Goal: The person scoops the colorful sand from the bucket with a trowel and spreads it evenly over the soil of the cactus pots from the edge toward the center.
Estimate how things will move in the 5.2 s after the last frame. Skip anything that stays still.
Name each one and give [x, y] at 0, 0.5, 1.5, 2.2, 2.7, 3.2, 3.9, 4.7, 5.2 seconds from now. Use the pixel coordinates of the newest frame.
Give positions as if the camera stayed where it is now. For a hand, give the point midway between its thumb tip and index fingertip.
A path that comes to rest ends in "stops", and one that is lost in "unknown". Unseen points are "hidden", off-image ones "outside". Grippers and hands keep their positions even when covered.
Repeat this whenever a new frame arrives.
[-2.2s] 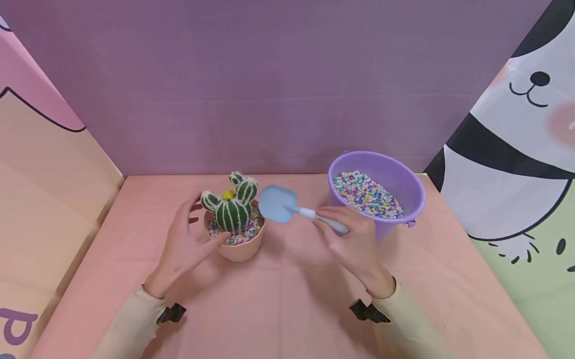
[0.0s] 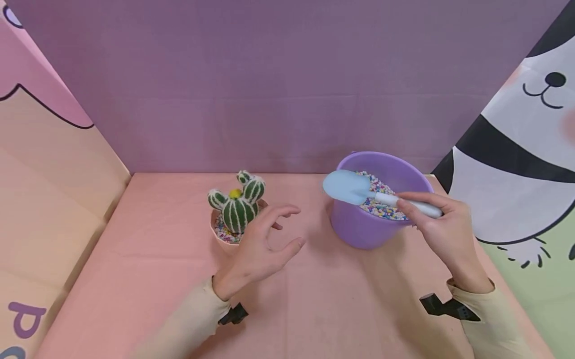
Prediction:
light blue trowel with white handle: [372, 195] [387, 194] [407, 202] [394, 204] [399, 205] [402, 199] [405, 200] [400, 203] [391, 205]
left hand: [312, 224] [332, 214] [362, 199] [362, 200] [361, 199] [361, 199] [362, 199] [353, 199] [340, 204]
right hand: [406, 199] [416, 198] [433, 200] [413, 203] [423, 203] [431, 200] [436, 203] [430, 204] [420, 206]

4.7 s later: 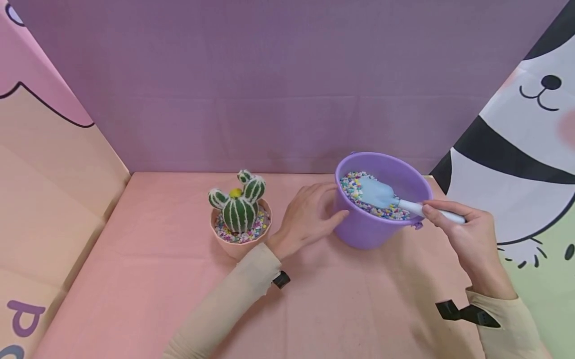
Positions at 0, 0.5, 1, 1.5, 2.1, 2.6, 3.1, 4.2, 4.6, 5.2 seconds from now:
light blue trowel with white handle: [399, 203] [390, 205] [378, 206] [361, 208] [346, 209] [328, 208] [317, 209] [300, 212] stops
left hand: [353, 199] [340, 203] [325, 212] [313, 225] [285, 227] [253, 224] [228, 221] [240, 223] [242, 225] [248, 220]
right hand: [429, 204] [419, 206] [408, 208] [392, 208] [377, 206] [359, 206] [345, 206] [322, 214] [323, 216] [321, 219]

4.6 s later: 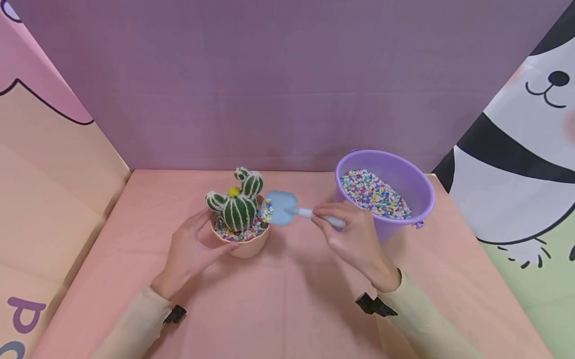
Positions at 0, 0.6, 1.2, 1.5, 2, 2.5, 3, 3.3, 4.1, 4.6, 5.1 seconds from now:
light blue trowel with white handle: [299, 211] [298, 212] [298, 212] [297, 211] [295, 210] [292, 211] [292, 211] [292, 211] [295, 212] [302, 208] [314, 202]
left hand: [242, 223] [247, 218] [246, 219] [246, 222] [246, 220] [244, 222] [245, 219] [245, 219] [246, 221] [239, 217] [229, 207]
right hand: [322, 215] [321, 218] [320, 219] [320, 219] [317, 219] [315, 222] [314, 223] [314, 224] [319, 223] [327, 218] [341, 211]

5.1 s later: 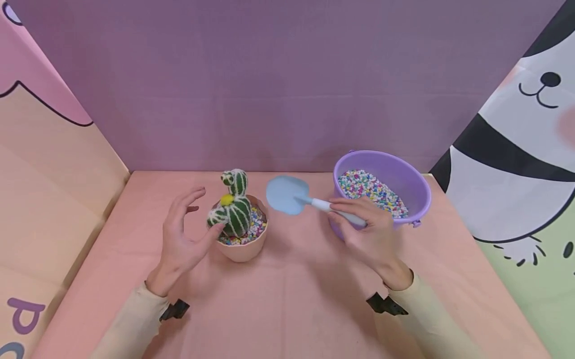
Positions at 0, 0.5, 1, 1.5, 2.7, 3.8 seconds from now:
light blue trowel with white handle: [312, 201] [329, 196] [345, 190] [362, 187] [389, 189] [388, 193]
left hand: [228, 206] [236, 199] [268, 204] [312, 205] [356, 187] [359, 186]
right hand: [339, 210] [356, 203] [373, 196] [390, 191] [414, 190] [410, 193]

